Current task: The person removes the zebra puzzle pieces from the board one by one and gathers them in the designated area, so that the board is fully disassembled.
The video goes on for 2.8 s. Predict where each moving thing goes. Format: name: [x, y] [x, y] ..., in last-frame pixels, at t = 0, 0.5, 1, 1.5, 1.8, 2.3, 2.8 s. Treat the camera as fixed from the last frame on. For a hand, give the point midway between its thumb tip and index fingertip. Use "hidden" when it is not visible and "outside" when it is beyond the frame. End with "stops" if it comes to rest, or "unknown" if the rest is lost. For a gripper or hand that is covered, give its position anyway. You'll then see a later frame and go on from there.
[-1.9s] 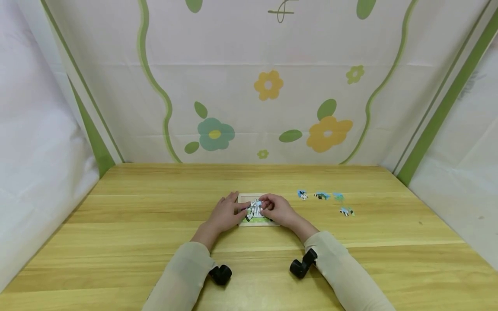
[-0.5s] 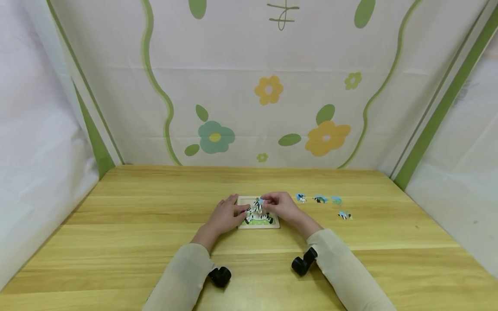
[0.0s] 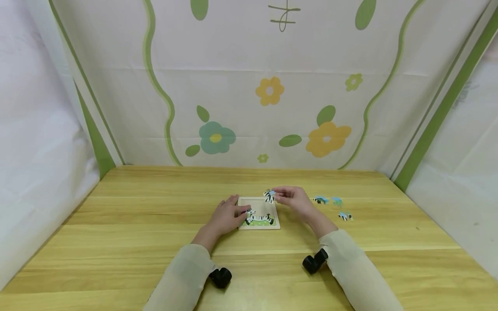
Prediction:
puzzle piece with zebra neck stripes and blue patch: [270, 196] [300, 193] [326, 196] [334, 204] [330, 210] [328, 212] [326, 213]
right hand: [274, 195] [305, 191] [333, 194] [340, 204] [336, 207] [334, 209] [333, 211]

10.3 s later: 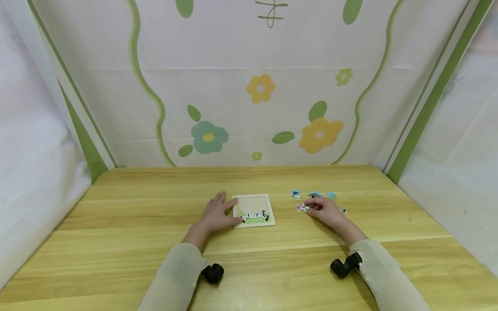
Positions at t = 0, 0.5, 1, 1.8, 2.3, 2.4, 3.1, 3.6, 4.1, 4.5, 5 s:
right hand: [307, 209] [307, 207] [306, 195] [278, 208] [267, 219] stops

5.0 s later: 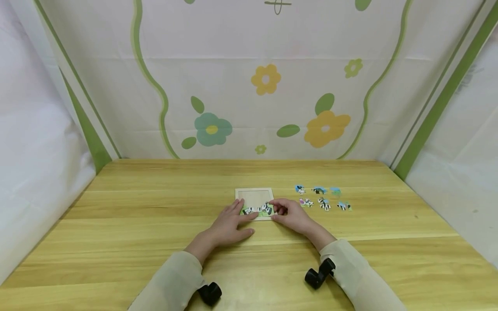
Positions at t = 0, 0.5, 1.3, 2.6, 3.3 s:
puzzle piece with zebra hind leg and grass: [267, 209] [268, 209] [262, 229] stops
right hand: [270, 212] [271, 211] [269, 224] [263, 233] [263, 234]

